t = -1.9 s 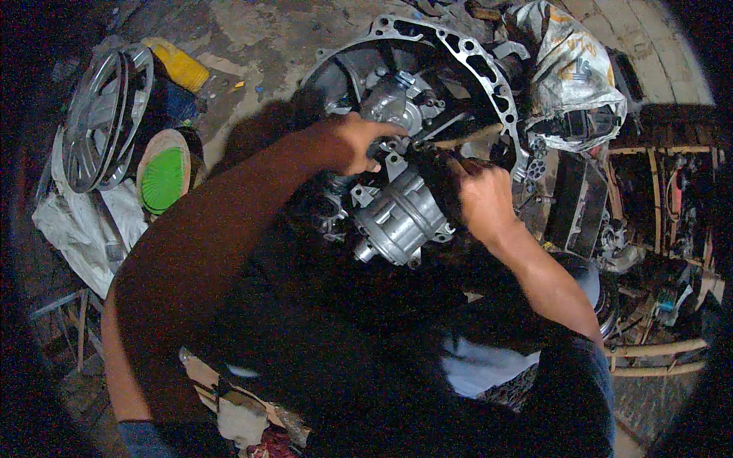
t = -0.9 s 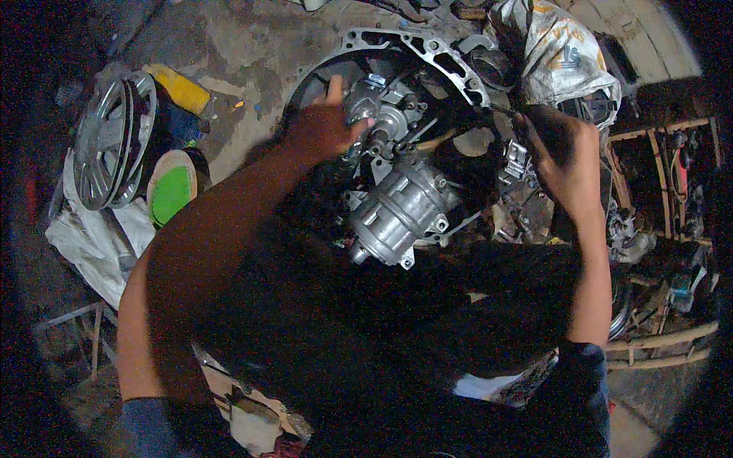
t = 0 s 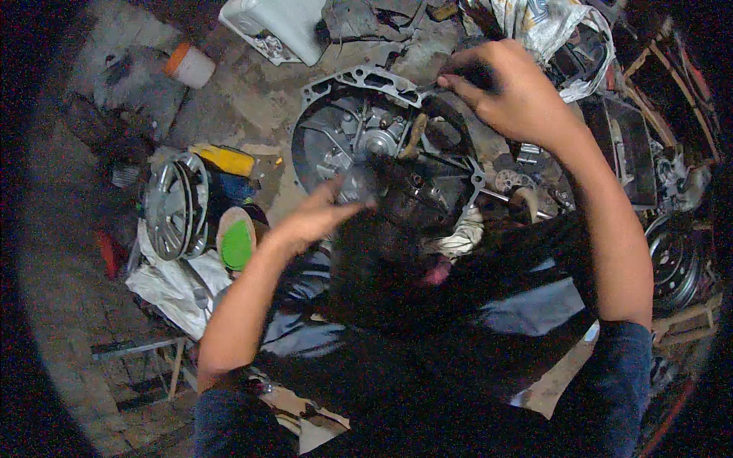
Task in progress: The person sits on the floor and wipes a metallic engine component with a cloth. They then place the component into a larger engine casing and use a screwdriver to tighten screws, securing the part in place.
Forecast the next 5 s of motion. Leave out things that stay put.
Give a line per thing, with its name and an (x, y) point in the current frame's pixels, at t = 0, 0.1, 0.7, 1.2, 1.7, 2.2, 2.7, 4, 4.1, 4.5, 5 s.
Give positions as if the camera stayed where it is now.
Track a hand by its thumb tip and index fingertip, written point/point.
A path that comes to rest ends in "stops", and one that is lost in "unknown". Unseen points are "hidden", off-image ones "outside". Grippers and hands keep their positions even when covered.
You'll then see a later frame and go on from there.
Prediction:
clear plastic bottle with green liquid: (357, 212) (367, 253) (376, 275) (358, 259) (314, 168) (329, 149) (339, 155) stops
small dark wiping scrap: (435, 85) (432, 87) (439, 72) (443, 73) (441, 89) (428, 78) (406, 72) (454, 215) (452, 229) (455, 222) (453, 228)
left hand: (371, 210)/(349, 177) (391, 244)/(387, 213) (406, 244)/(399, 225) (381, 231)/(358, 196) (326, 164)/(281, 125) (347, 147)/(307, 131) (381, 202)/(353, 198) (382, 206)/(376, 202) stops
right hand: (452, 84)/(457, 64) (446, 89)/(451, 69) (456, 78)/(462, 60) (463, 80)/(469, 64) (455, 85)/(460, 77) (435, 80)/(446, 65) (417, 79)/(418, 65) (460, 223)/(460, 215) (451, 234)/(451, 226) (451, 234)/(452, 226) (443, 235)/(446, 233)

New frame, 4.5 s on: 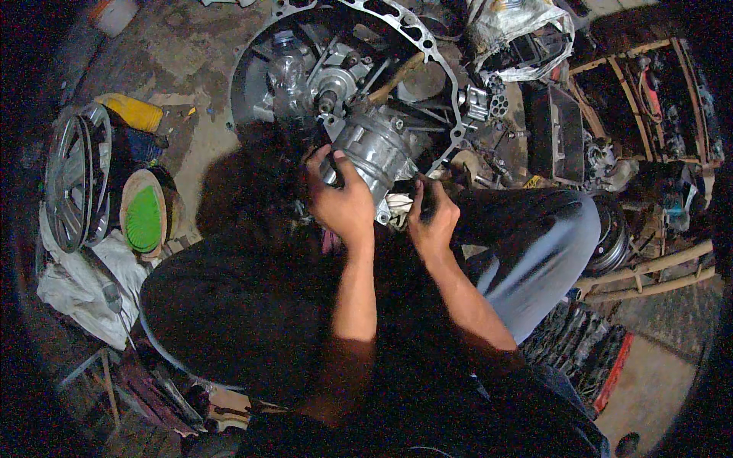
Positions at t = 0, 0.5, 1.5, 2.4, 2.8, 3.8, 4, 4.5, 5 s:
small dark wiping scrap: (419, 177) (415, 184) (407, 192) (407, 184) (420, 171) (403, 179) (418, 167) (416, 177) (421, 167)
right hand: (415, 191)/(415, 182) (404, 192)/(406, 190) (404, 191)/(410, 187) (405, 190)/(410, 185) (413, 177)/(417, 176) (405, 183)/(413, 185) (411, 176)/(418, 177) (412, 185)/(417, 187) (421, 176)/(422, 174)

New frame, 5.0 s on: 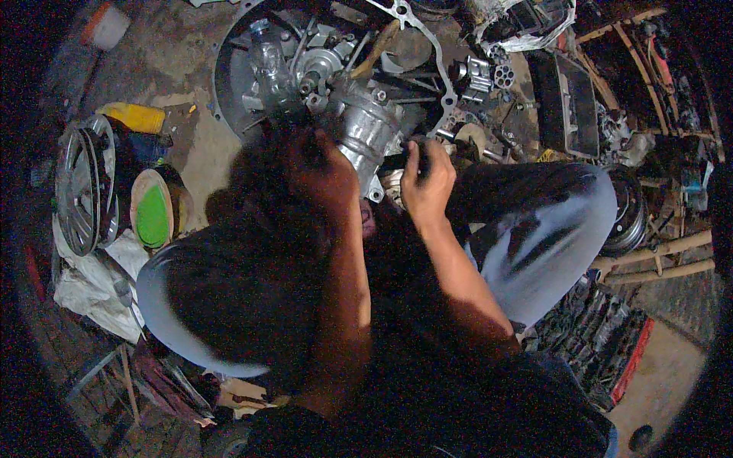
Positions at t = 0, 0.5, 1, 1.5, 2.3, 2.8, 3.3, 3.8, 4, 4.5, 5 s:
small dark wiping scrap: (415, 141) (411, 140) (412, 138) (410, 137) (408, 144) (408, 141) (411, 141) (429, 148) (414, 153) (419, 142) (408, 148)

